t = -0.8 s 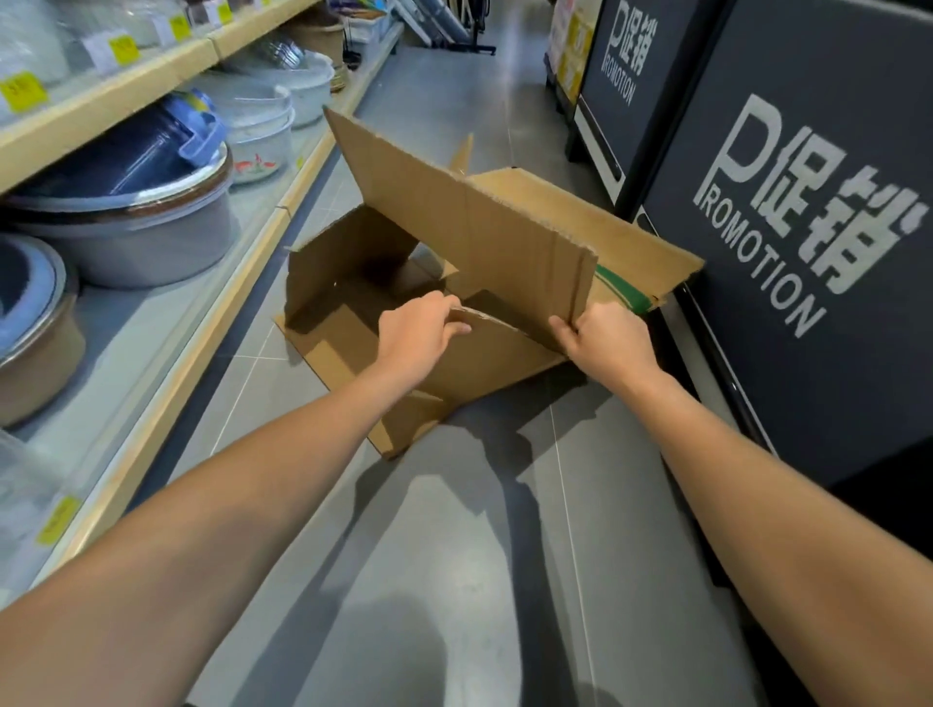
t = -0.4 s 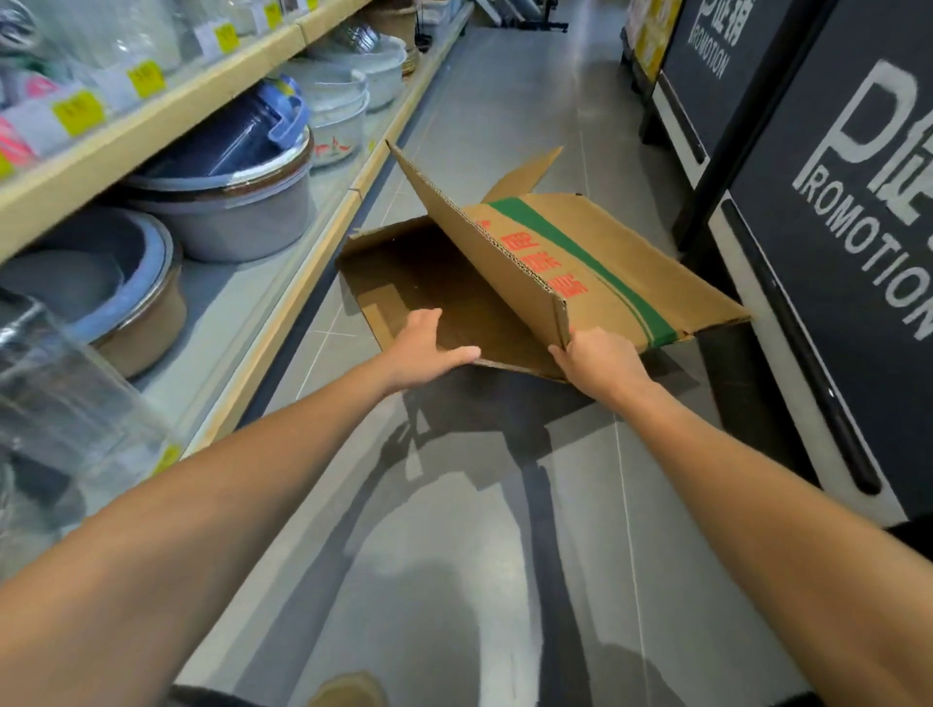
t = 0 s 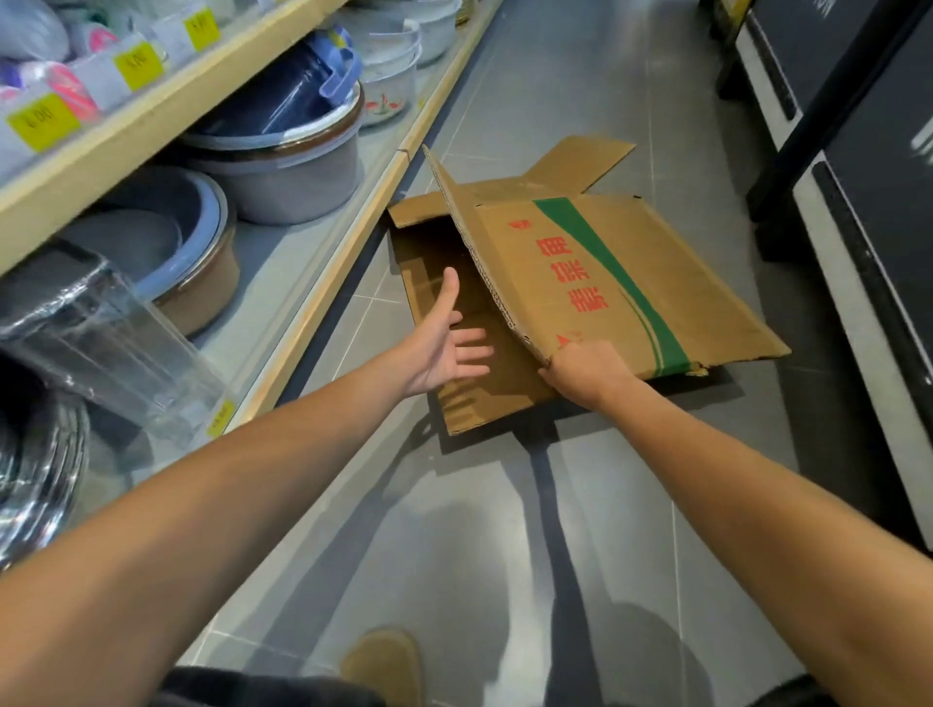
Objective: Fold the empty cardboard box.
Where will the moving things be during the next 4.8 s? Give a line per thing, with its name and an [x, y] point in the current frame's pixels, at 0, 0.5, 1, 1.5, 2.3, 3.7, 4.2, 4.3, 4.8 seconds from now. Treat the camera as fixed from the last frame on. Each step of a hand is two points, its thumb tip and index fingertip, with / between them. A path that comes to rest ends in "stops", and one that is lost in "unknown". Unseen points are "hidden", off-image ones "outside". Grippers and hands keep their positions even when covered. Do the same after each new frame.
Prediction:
brown cardboard box with green stripe: [561, 277] [548, 285] [546, 277] [566, 172] hidden hidden hidden hidden hidden
left hand: [462, 274]/[462, 314] [461, 357]/[466, 346] [424, 343]/[427, 338] [490, 236]/[483, 265] unknown
right hand: [545, 361]/[557, 365] [538, 373]/[567, 400] [605, 335]/[600, 345] [622, 286]/[620, 291] unknown

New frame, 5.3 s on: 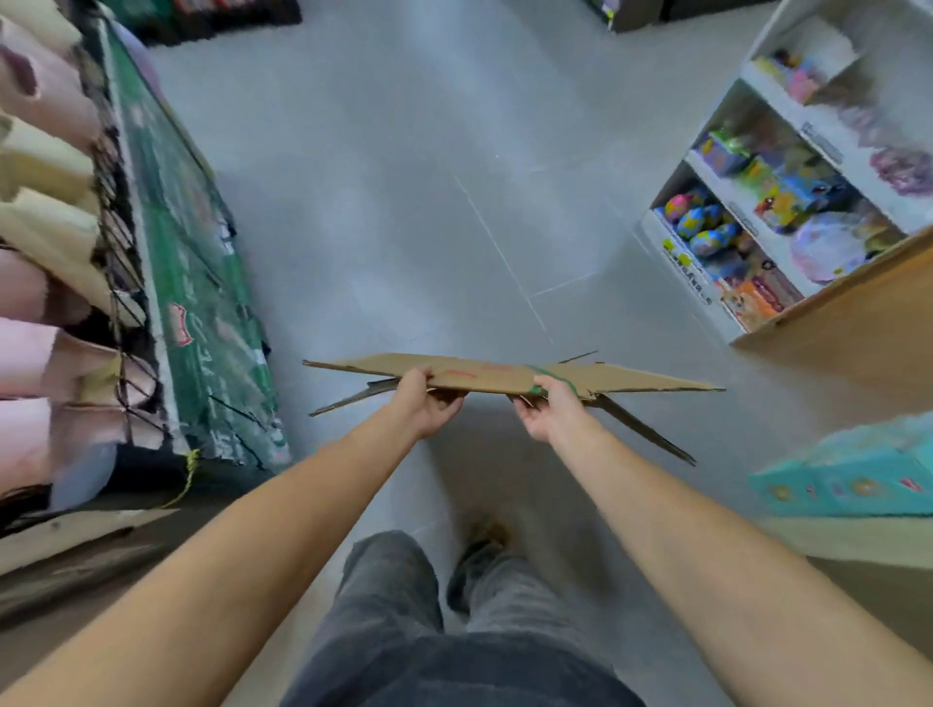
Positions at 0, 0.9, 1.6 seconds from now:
brown cardboard box with green stripe: [493, 378] [349, 216] [333, 257]
left hand: [436, 370]/[456, 369] [322, 249]/[329, 252] [321, 304]/[326, 317]
right hand: [525, 378]/[524, 381] [384, 234]/[382, 230] [372, 288]/[371, 295]

